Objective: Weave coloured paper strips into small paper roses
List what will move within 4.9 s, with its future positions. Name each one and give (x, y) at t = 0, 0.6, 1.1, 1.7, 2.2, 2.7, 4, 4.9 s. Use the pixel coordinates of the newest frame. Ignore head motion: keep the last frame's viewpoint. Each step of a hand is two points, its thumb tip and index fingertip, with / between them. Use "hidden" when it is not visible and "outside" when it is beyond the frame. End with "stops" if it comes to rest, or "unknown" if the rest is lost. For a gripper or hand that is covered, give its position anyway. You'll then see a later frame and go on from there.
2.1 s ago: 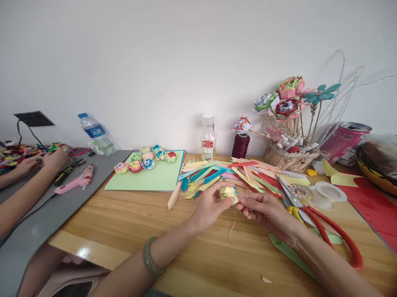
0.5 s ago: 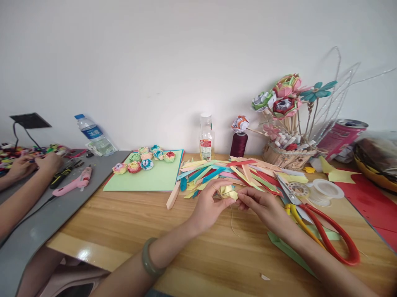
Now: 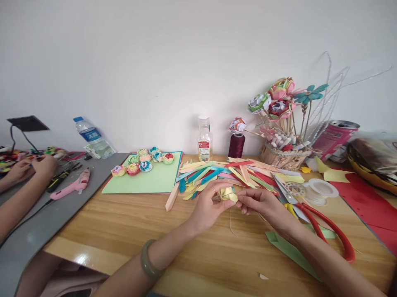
left hand: (234, 201)/(234, 187) (236, 205)/(235, 188) (235, 202)/(233, 187) (237, 204)/(234, 188) (238, 204)/(235, 188) (238, 205)/(235, 188) stops

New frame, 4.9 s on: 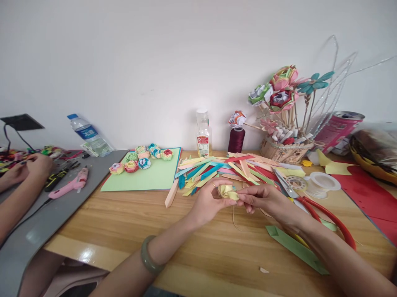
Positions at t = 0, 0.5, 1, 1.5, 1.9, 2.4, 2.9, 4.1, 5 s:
yellow woven paper rose with teal centre: (228, 193) (227, 195) (227, 196) (229, 194) (228, 204) (230, 212) (231, 214) (228, 191) (228, 188)
left hand: (239, 203)/(233, 186) (240, 205)/(236, 187) (240, 207)/(236, 189) (235, 195)/(234, 183) (226, 185)/(237, 195) (230, 191)/(233, 204) (232, 197)/(248, 213) (220, 180)/(232, 176) (228, 189)/(230, 177)
right hand: (237, 197)/(235, 204) (234, 198)/(237, 206) (234, 199)/(238, 205) (247, 180)/(251, 198) (237, 198)/(229, 191) (229, 203)/(233, 210) (233, 193)/(238, 203) (241, 198)/(232, 190) (240, 192)/(236, 194)

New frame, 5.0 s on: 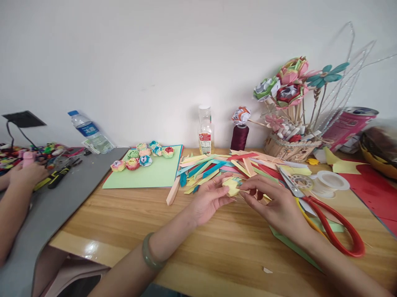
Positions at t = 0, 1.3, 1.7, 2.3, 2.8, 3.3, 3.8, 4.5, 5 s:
left hand: (231, 188)/(233, 175) (234, 187)/(232, 180) (235, 189)/(232, 181) (234, 187)/(230, 180) (235, 190)/(231, 181) (237, 191)/(233, 182) stops
right hand: (244, 191)/(240, 193) (239, 189)/(239, 199) (242, 193)/(238, 195) (237, 189)/(238, 196) (239, 188)/(242, 199) (239, 193)/(241, 201) (241, 192)/(245, 207) (238, 196)/(238, 200) (242, 195)/(240, 202)

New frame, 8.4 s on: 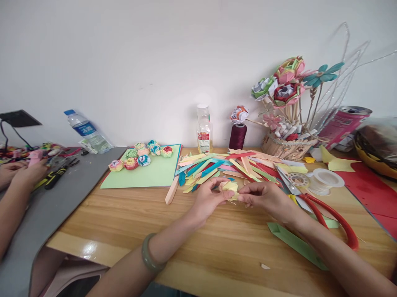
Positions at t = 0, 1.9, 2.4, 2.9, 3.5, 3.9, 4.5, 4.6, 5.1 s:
yellow woven paper rose with teal centre: (229, 191) (232, 192) (231, 190) (226, 183) (226, 183) (227, 185) (230, 188) (230, 188) (226, 185)
left hand: (235, 191)/(229, 182) (235, 190)/(231, 183) (233, 189)/(230, 182) (225, 180)/(225, 174) (228, 182)/(226, 174) (231, 184)/(228, 175) (235, 187)/(230, 178) (236, 189)/(231, 179) (232, 186)/(228, 178)

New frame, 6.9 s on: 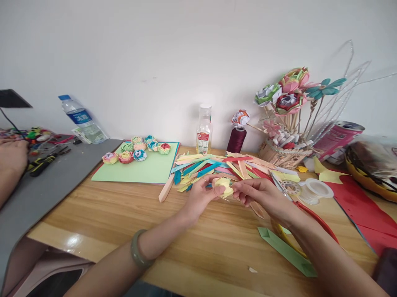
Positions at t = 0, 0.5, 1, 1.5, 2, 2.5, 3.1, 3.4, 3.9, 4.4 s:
left hand: (228, 188)/(224, 178) (225, 187)/(221, 178) (223, 184)/(218, 177) (225, 187)/(219, 178) (229, 192)/(222, 179) (231, 192)/(224, 181) (233, 194)/(225, 181) stops
right hand: (232, 187)/(231, 196) (230, 190)/(229, 194) (234, 180)/(230, 186) (226, 191)/(229, 194) (230, 194)/(230, 198) (230, 200)/(232, 200) (233, 203)/(233, 201) (234, 197)/(233, 203) (234, 200)/(231, 203) (228, 202)/(237, 205)

